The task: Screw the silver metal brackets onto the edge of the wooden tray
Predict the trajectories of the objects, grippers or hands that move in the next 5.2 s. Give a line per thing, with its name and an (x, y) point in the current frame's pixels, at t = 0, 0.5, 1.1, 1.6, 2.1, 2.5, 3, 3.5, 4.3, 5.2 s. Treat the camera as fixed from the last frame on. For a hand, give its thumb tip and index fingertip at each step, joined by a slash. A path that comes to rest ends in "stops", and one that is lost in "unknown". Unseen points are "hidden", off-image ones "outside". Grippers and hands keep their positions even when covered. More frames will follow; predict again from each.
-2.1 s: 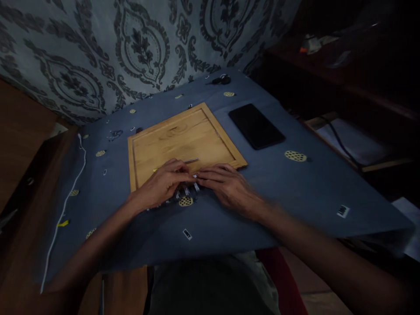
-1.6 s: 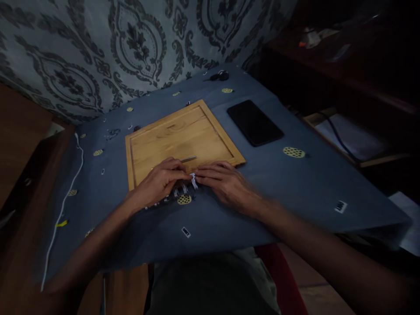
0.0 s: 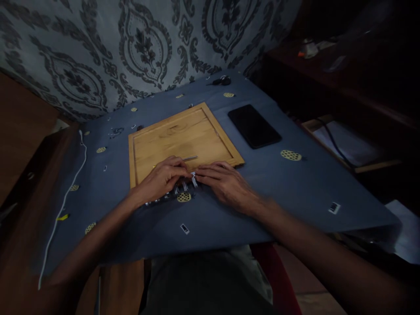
yellow and black screwdriver: (186, 159) (186, 159) (170, 162) (159, 160) (167, 158) (173, 158) (177, 158) (179, 159) (181, 158) (190, 150)
left hand: (181, 171)/(194, 179) (168, 161)/(175, 162) (160, 167)/(160, 165) (156, 151)/(147, 142) (164, 151)/(161, 137) (170, 153)/(174, 135) (174, 152)/(179, 135) (178, 154)/(184, 139) (185, 153)/(188, 141) (182, 150)/(189, 150)

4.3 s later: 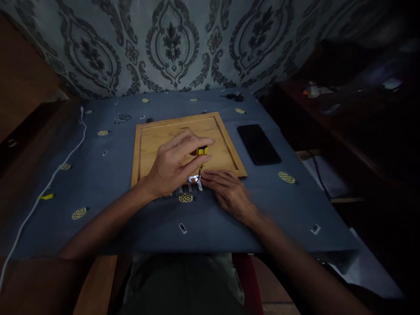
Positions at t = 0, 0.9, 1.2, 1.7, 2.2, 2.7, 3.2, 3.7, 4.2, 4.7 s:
yellow and black screwdriver: (202, 159) (207, 154) (207, 153) (208, 152) stops
left hand: (210, 156)/(217, 145) (208, 152)/(215, 153) (207, 153)/(212, 158) (210, 154)/(216, 154) (205, 149)/(217, 150) (205, 149)/(215, 151) (207, 151)/(215, 152) (207, 150)/(216, 152) (207, 149)/(212, 151) (204, 149)/(212, 149)

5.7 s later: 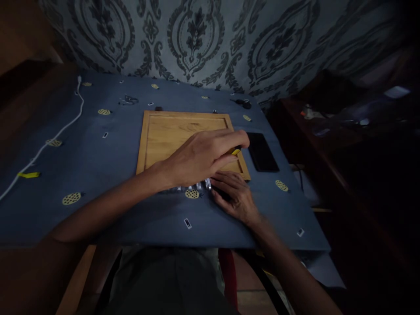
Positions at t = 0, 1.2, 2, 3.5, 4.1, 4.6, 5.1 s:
left hand: (236, 154)/(246, 151) (199, 183)/(198, 168) (200, 189)/(197, 176) (246, 138)/(268, 135) (244, 145)/(257, 143) (244, 144)/(258, 144) (241, 148)/(256, 147)

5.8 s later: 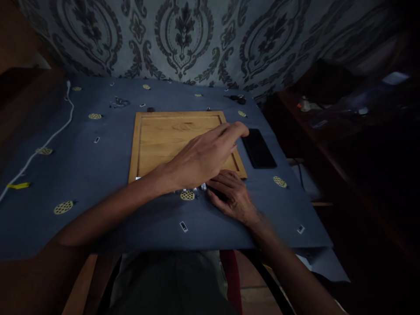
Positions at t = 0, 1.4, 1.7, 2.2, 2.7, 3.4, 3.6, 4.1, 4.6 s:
left hand: (233, 144)/(250, 143) (235, 151)/(246, 155) (234, 157)/(233, 156) (224, 153)/(234, 140) (232, 155)/(234, 150) (230, 152)/(231, 153) (228, 151)/(233, 154) (231, 151)/(232, 154) (228, 147)/(229, 153)

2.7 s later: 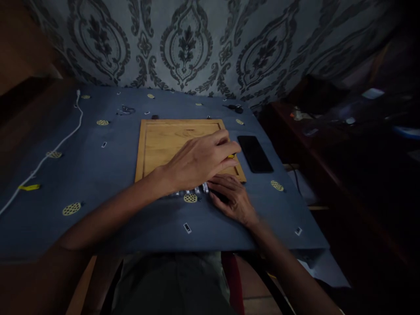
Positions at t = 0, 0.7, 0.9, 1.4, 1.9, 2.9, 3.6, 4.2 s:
left hand: (233, 159)/(234, 155) (231, 157)/(232, 158) (229, 155)/(234, 158) (232, 155)/(233, 158) (229, 152)/(231, 157) (235, 158)/(234, 160) (231, 155)/(231, 159) (225, 156)/(230, 162)

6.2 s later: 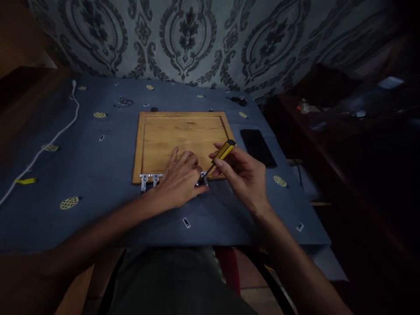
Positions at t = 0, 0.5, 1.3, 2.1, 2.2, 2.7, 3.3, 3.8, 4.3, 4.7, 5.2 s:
yellow and black screwdriver: (217, 160) (219, 160) (221, 158) (218, 155) (219, 158) (221, 157) (224, 160) (231, 160) (227, 161) stops
right hand: (213, 159)/(210, 149) (214, 159)/(211, 147) (212, 158)/(213, 154) (216, 155)/(215, 143) (218, 155)/(213, 150) (215, 155)/(218, 151) (219, 153)/(222, 155) (228, 153)/(229, 156) (220, 155)/(224, 158) (215, 157)/(218, 158) (211, 162)/(221, 163)

